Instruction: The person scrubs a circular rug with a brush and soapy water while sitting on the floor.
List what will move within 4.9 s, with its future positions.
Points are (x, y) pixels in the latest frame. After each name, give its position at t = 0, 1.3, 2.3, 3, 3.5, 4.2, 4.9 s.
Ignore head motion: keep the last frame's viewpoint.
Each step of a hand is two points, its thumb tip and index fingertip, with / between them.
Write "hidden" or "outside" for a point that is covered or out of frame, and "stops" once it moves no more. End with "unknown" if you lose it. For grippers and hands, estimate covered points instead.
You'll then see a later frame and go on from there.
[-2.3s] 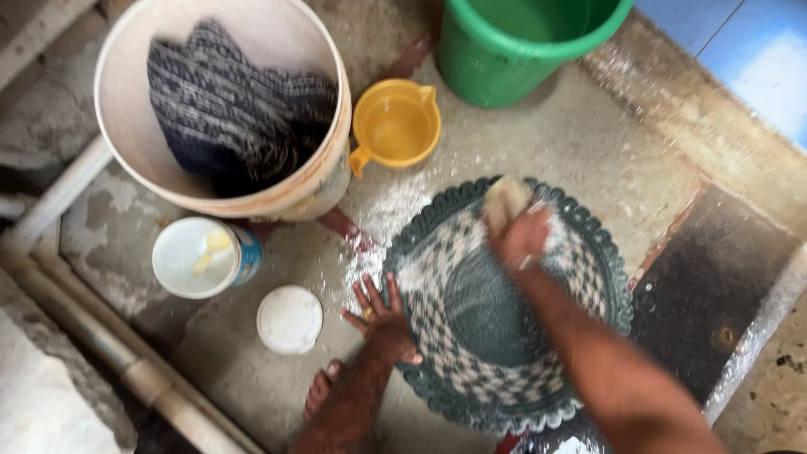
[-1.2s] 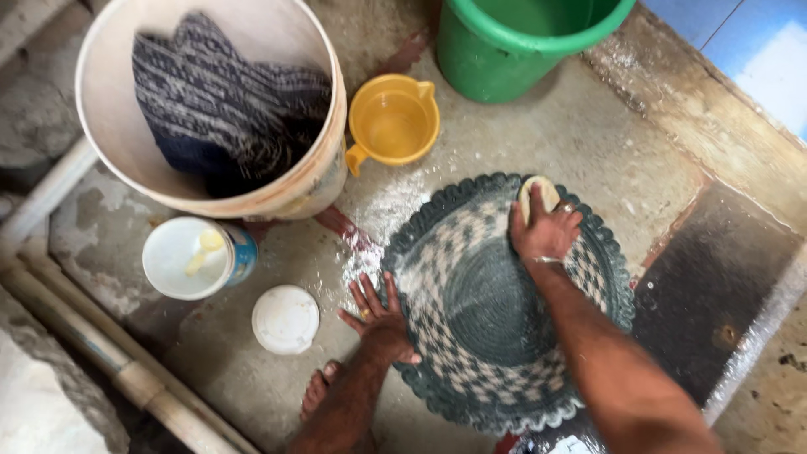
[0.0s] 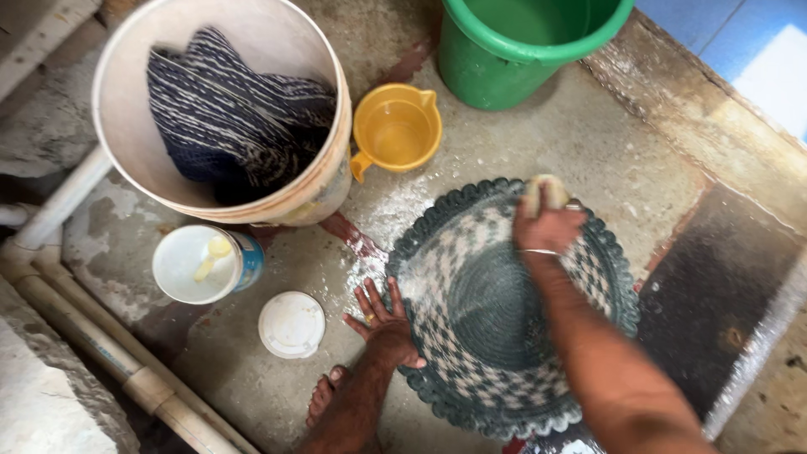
oval yellowish scrub brush: (545, 199) (531, 207) (522, 213) (435, 247) (530, 230) (455, 304) (447, 330)
right hand: (506, 200)/(513, 203) (508, 212)/(524, 208) (502, 219)/(523, 221) (425, 259)/(437, 240) (510, 244)/(527, 232) (448, 318)/(463, 295) (441, 329)/(451, 311)

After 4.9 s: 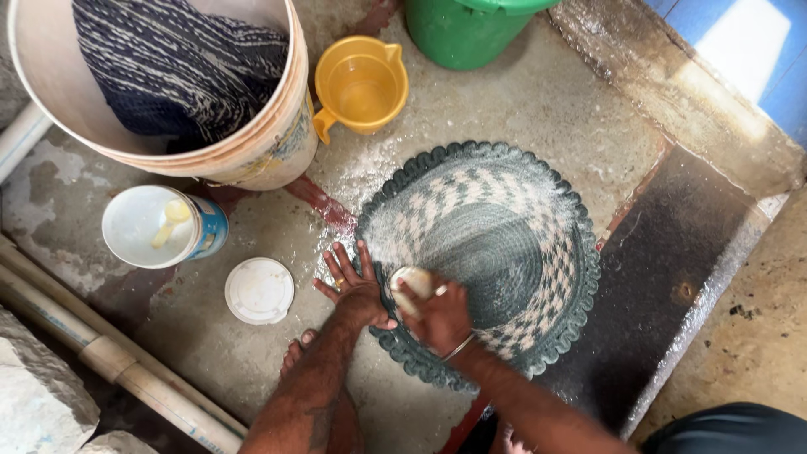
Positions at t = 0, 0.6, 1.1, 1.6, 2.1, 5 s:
oval yellowish scrub brush: (414, 291) (411, 300) (477, 283) (551, 243) (542, 234) (480, 176)
right hand: (407, 291)/(418, 273) (408, 310)/(414, 282) (456, 285)/(484, 273) (522, 242)/(547, 233) (515, 237)/(541, 223) (471, 195)/(473, 164)

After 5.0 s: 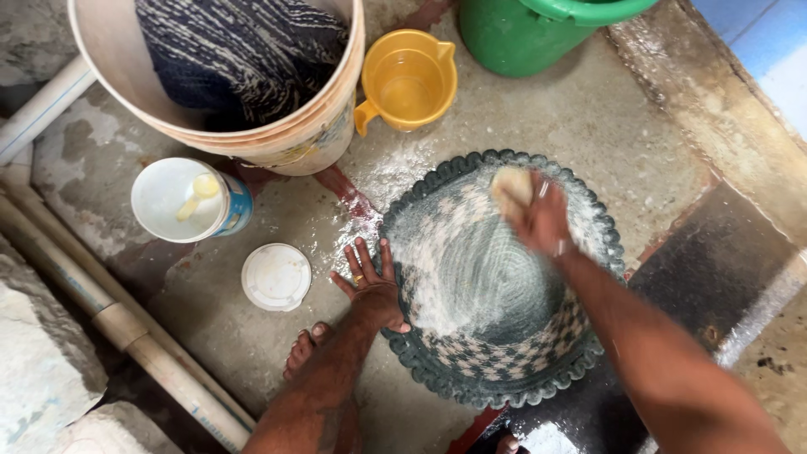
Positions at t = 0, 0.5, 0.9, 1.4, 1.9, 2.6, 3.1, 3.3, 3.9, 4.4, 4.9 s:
oval yellowish scrub brush: (514, 193) (495, 269) (476, 269) (500, 199) (567, 191) (512, 171) (586, 184) (423, 204) (448, 187) (553, 189) (594, 210)
right hand: (503, 211)/(509, 180) (484, 285)/(490, 263) (496, 263)/(495, 247) (488, 202)/(522, 199) (532, 189)/(558, 181) (484, 179)/(526, 173) (547, 176)/(579, 169) (417, 207)/(434, 185) (447, 194)/(469, 184) (513, 186)/(541, 190) (576, 195)/(599, 195)

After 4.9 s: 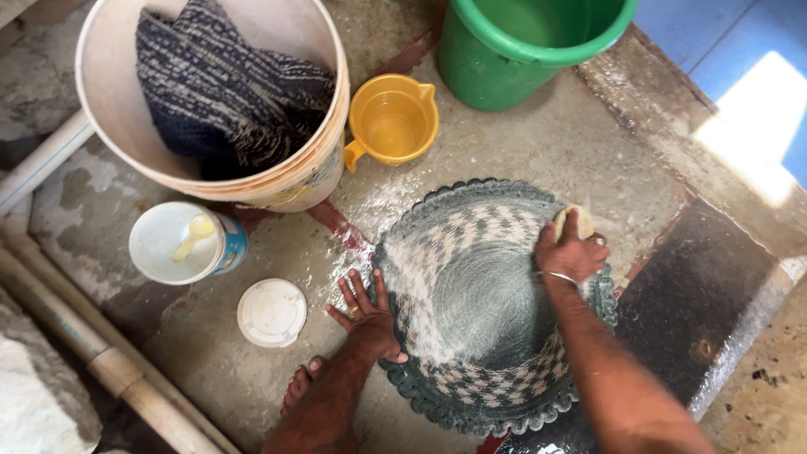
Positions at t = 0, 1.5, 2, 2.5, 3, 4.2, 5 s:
oval yellowish scrub brush: (574, 230) (414, 222) (486, 223) (575, 234) (597, 243) (485, 293) (558, 301)
left hand: (405, 356)/(372, 271) (408, 358)/(371, 271) (409, 359)/(372, 273) (407, 356)/(373, 270) (408, 355)/(372, 269) (408, 363)/(367, 275) (388, 241)/(369, 245)
right hand: (556, 216)/(578, 215) (411, 222)/(429, 210) (490, 228)/(508, 216) (547, 224)/(562, 222) (566, 224)/(577, 221) (464, 305)/(476, 279) (532, 295)/(558, 279)

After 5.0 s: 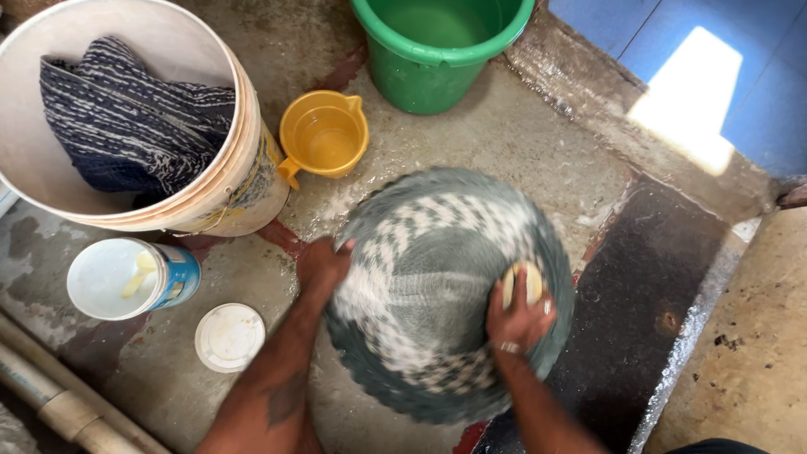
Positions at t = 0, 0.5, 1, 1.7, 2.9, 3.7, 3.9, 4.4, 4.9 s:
oval yellowish scrub brush: (522, 289) (469, 238) (449, 227) (510, 208) (511, 197) (388, 254) (465, 218) (371, 281) (460, 295)
round green and white braided rug: (449, 294) (469, 306) stops
left hand: (353, 247)/(338, 254) (418, 399)/(404, 423) (391, 341)/(345, 270) (393, 338)/(345, 271) (393, 336)/(347, 272) (395, 340)/(347, 273) (391, 343)/(344, 275) (383, 349)/(342, 280) (342, 233)/(325, 231)
right hand: (497, 285)/(520, 268) (449, 246)/(458, 215) (441, 240)/(450, 227) (487, 210)/(503, 211) (491, 191)/(514, 183) (386, 244)/(394, 236) (456, 226)/(466, 224) (358, 302)/(355, 272) (465, 269)/(455, 270)

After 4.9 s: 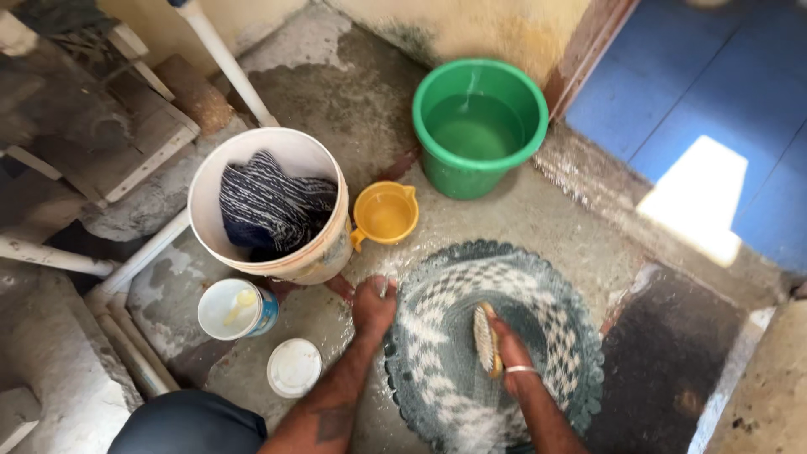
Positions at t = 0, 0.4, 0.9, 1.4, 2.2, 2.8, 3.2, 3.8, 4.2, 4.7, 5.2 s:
oval yellowish scrub brush: (487, 339) (506, 328) (495, 345) (459, 297) (516, 319) (515, 338) (509, 323) (513, 312) (526, 321) (512, 314) (511, 306)
left hand: (394, 281)/(381, 280) (384, 206)/(390, 213) (419, 203)/(421, 208) (453, 280)/(457, 287) (458, 298)/(465, 285) (451, 322)/(458, 301) (443, 317)/(453, 296) (457, 292)/(464, 281) (464, 302)/(467, 286) (465, 303)/(468, 280) (425, 330)/(418, 291)
right hand: (490, 317)/(483, 319) (521, 302)/(499, 306) (519, 323)/(489, 320) (487, 289)/(461, 277) (516, 291)/(501, 289) (504, 317)/(513, 296) (502, 300)/(508, 283) (502, 287)/(510, 275) (513, 297)/(523, 285) (498, 290)/(508, 277) (499, 312)/(518, 294)

